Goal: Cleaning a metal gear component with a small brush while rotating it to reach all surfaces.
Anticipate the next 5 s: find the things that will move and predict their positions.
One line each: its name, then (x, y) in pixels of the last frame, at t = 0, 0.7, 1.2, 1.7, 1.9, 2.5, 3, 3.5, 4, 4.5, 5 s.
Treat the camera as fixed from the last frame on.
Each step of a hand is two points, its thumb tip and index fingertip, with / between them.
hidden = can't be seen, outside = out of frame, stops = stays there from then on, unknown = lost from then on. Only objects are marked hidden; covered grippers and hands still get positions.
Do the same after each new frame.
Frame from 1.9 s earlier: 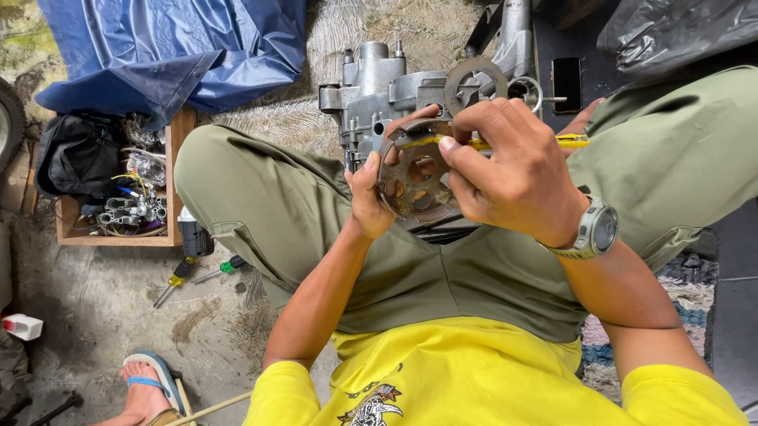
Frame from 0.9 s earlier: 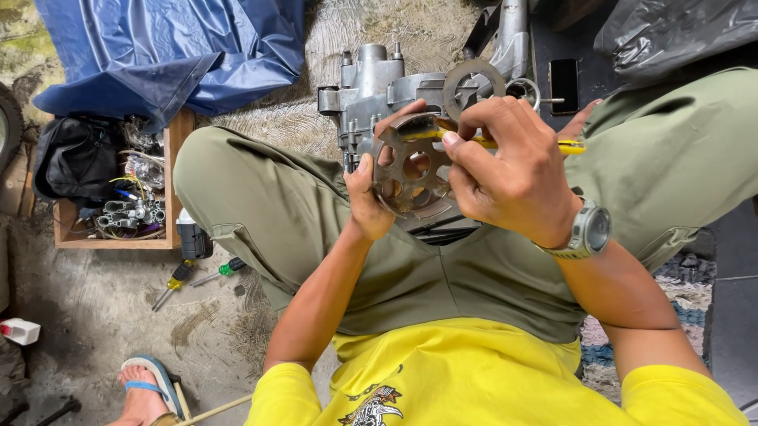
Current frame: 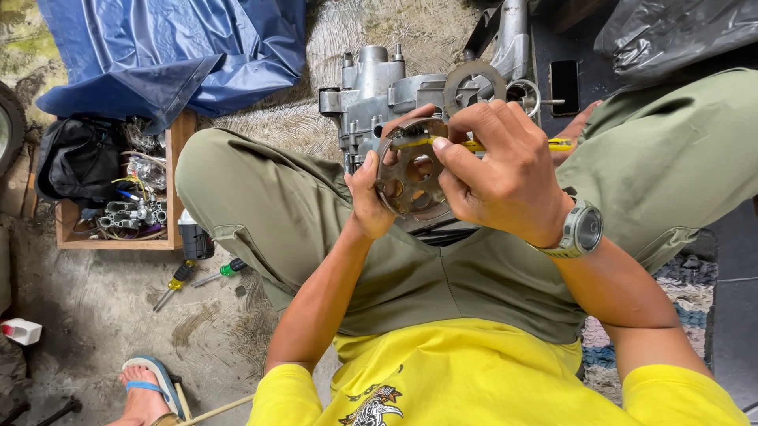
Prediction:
right hand: (447, 157)/(441, 146) (441, 148)/(439, 141) (445, 142)/(447, 139) (439, 149)/(437, 146) (444, 144)/(443, 142) (443, 145)/(444, 142) (444, 139)/(446, 141) (441, 140)/(440, 138) (436, 152)/(433, 149) stops

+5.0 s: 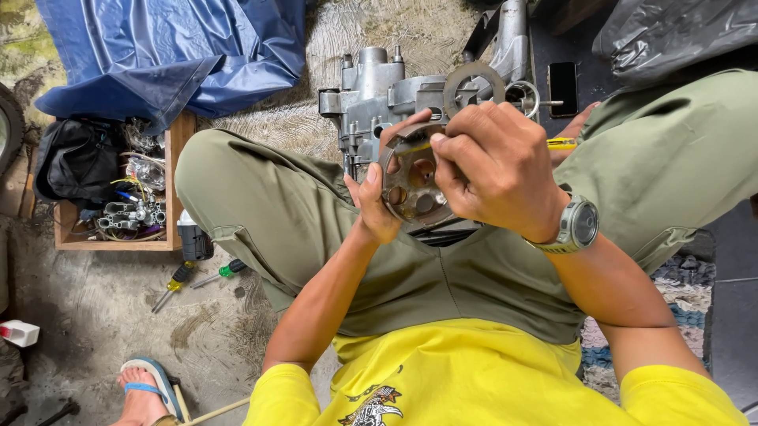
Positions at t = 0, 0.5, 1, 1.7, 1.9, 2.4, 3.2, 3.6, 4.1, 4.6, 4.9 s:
small yellow-handled brush: (474, 144) (474, 147) (478, 145) (479, 145) (476, 147) (476, 143) (479, 140) (485, 126) (506, 120) (474, 136) (464, 139)
left hand: (377, 167)/(422, 113) (377, 169)/(427, 117) (377, 174)/(419, 116) (380, 177)/(422, 118) (384, 173)/(428, 119) (380, 170)/(429, 117) (376, 171)/(421, 113) (376, 153)/(439, 117) (370, 150)/(422, 103) (396, 194)/(422, 100) (388, 185)/(415, 105)
right hand: (439, 147)/(440, 145) (440, 151)/(441, 149) (445, 147)/(444, 146) (448, 148)/(450, 149) (448, 152)/(447, 151) (445, 150)/(444, 149) (449, 142)/(450, 142) (488, 138)/(490, 126) (487, 120)/(491, 105) (450, 140)/(449, 130) (441, 140)/(441, 131)

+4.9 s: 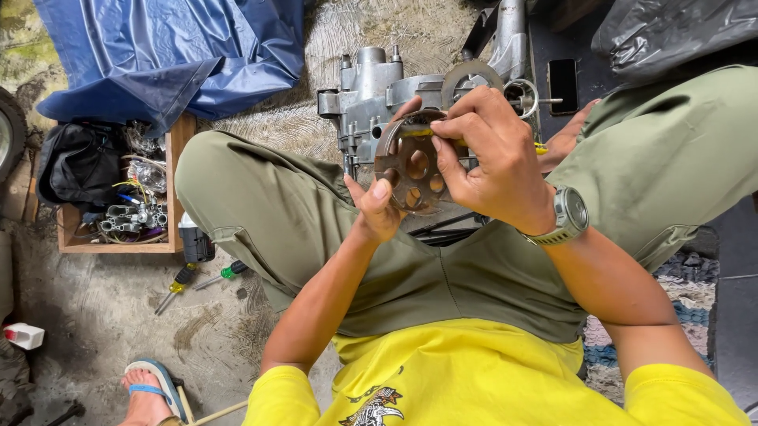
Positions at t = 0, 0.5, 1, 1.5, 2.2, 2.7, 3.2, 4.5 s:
left hand: (386, 184)/(413, 103) (368, 165)/(410, 102) (373, 165)/(412, 105) (371, 176)/(395, 107) (382, 174)/(414, 108) (374, 175)/(401, 109) (374, 173)/(412, 110) (367, 173)/(402, 110)

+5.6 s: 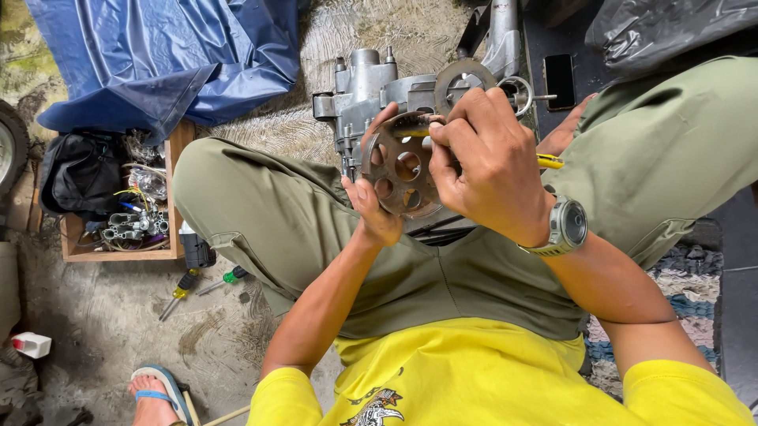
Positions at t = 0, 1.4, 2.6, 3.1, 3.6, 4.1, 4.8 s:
round perforated metal gear (clutch housing): (407, 166) (402, 165) (381, 155) (381, 158) (401, 148) (437, 141) (467, 146)
small yellow-handled brush: (467, 142) (477, 122) (452, 139) (449, 149) (468, 149) (475, 153) (488, 187)
left hand: (366, 176)/(390, 112) (349, 146)/(415, 98) (377, 203)/(357, 93) (387, 222)/(369, 102) (397, 190)/(401, 90) (425, 181)/(445, 85) (451, 189)/(478, 98)
right hand: (437, 137)/(439, 135) (458, 126)/(461, 108) (443, 148)/(437, 134) (428, 148)/(432, 157) (451, 148)/(454, 153) (474, 153)/(473, 157) (471, 174)/(477, 185)

